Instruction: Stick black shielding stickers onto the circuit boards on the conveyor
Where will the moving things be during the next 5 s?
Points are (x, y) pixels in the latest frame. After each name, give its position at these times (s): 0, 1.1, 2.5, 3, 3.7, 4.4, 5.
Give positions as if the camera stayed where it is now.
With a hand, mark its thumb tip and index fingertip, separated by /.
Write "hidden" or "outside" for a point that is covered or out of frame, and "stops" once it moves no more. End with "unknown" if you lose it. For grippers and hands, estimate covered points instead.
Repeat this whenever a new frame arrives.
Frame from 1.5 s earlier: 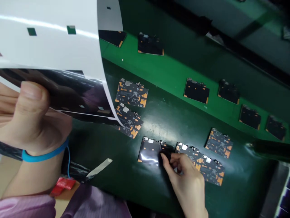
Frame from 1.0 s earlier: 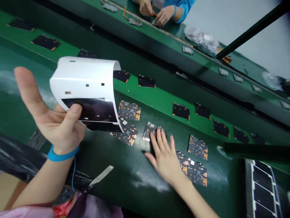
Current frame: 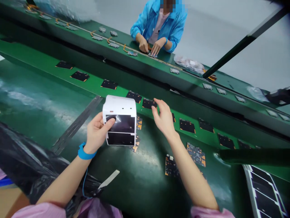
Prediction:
white sticker backing sheet: (120, 116) (146, 130) (64, 119) (36, 147) (90, 125) (140, 132) (177, 137)
circuit board: (139, 123) (139, 123) (139, 123) (147, 129) (165, 144) (158, 141) (159, 141)
black shielding sticker: (121, 124) (142, 143) (148, 124) (77, 134) (43, 130) (118, 146) (192, 174)
circuit board: (135, 144) (135, 144) (135, 144) (135, 144) (134, 144) (144, 161) (144, 161)
black shielding sticker: (121, 139) (142, 157) hidden hidden (93, 137) (131, 150) hidden
left hand: (114, 119)/(112, 112) (142, 151)/(141, 152) (116, 130)/(137, 123) (72, 153)/(82, 135) (78, 140)/(74, 138) (114, 155)/(118, 148) (130, 152)/(166, 153)
right hand: (151, 109)/(151, 103) (150, 151)/(144, 145) (162, 126)/(143, 134) (152, 139)/(146, 134) (133, 169)/(132, 151) (168, 142)/(161, 134) (220, 168)/(221, 174)

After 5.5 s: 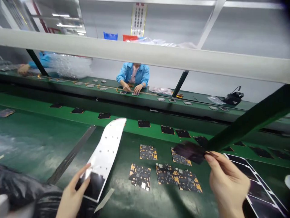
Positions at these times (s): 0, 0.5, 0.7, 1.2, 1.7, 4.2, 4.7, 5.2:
white sticker backing sheet: (125, 141) (120, 151) (120, 151) (120, 151) (124, 150) hidden hidden (108, 140)
circuit board: (148, 153) (148, 153) (148, 153) (148, 153) (148, 153) (148, 153) (148, 153) (138, 141)
black shielding sticker: (190, 152) (183, 150) (183, 151) (178, 150) (165, 146) (151, 152) (149, 151) (138, 140)
black shielding sticker: hidden hidden (114, 177) (114, 177) (116, 181) hidden hidden (123, 173)
right hand: (204, 153)/(206, 154) (193, 155)/(195, 156) (193, 156)/(194, 157) (189, 155)/(190, 156) (174, 146)/(175, 148) (158, 152)/(160, 156) (157, 151)/(161, 154) (135, 154)/(137, 142)

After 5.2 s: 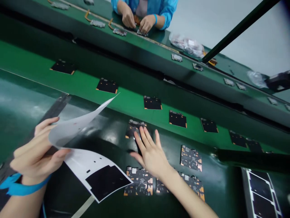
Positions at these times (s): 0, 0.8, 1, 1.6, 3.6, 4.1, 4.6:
white sticker backing sheet: (77, 145) (138, 121) (139, 133) (140, 135) hidden hidden outside
circuit board: (136, 131) hidden hidden (210, 145) stops
black shielding sticker: (136, 133) hidden hidden (210, 146) stops
black shielding sticker: (108, 181) (130, 165) (142, 163) (149, 163) (217, 148) (186, 158) (168, 196)
left hand: (73, 149)/(66, 143) (104, 156)/(100, 125) (121, 192)/(127, 173) (133, 199)/(123, 165) unknown
right hand: (130, 151)/(134, 132) (154, 163)/(149, 158) (168, 160)/(161, 151) (178, 157)/(169, 145) (228, 150)/(225, 145) (215, 159)/(206, 155) outside/(205, 215)

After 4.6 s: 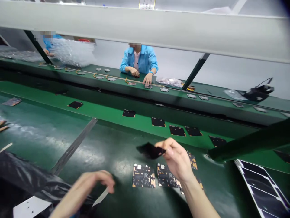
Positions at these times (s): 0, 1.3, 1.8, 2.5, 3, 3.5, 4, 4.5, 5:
black shielding sticker: (151, 151) (150, 154) (149, 160) (147, 166) (140, 167) (140, 169) stops
left hand: (94, 168)/(112, 183) (140, 164)/(145, 159) (139, 182)/(145, 178) (131, 153)/(136, 148) (132, 154)/(137, 150) stops
right hand: (166, 149)/(165, 152) (168, 166)/(168, 167) unknown

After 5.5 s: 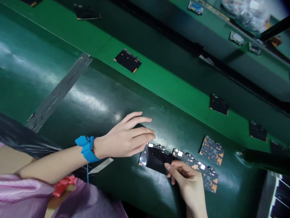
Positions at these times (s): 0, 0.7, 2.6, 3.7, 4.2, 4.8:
circuit board: (155, 159) (156, 155) (281, 140) stops
black shielding sticker: (155, 160) (161, 161) (279, 141) stops
circuit board: (207, 177) (207, 177) (207, 177) (207, 177) (200, 168) (187, 166)
circuit board: (212, 150) (212, 150) (212, 150) (190, 156) (185, 186) (185, 186)
long sheet of black stickers: hidden hidden outside (124, 204) (132, 198) (137, 214)
black shielding sticker: hidden hidden (158, 147) (140, 101) (143, 103) (151, 117)
left hand: (146, 142)/(153, 141) (146, 165)/(148, 160) (152, 179)/(162, 148) (137, 123)/(137, 114) (140, 123)/(137, 118) (146, 130)/(142, 127)
right hand: (166, 164)/(167, 170) (171, 178)/(168, 161) unknown

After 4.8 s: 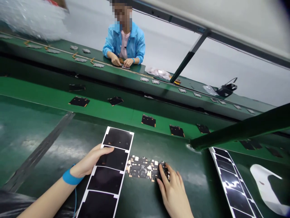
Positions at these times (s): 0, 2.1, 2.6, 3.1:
circuit board: (161, 171) hidden hidden (152, 168)
long sheet of black stickers: (107, 177) (120, 182) (121, 178) (116, 172)
black shielding sticker: (118, 139) (130, 168) (131, 166) (158, 133)
left hand: (116, 147)/(115, 147) (131, 176)/(121, 180) (130, 178)/(132, 176) (118, 158)/(125, 140)

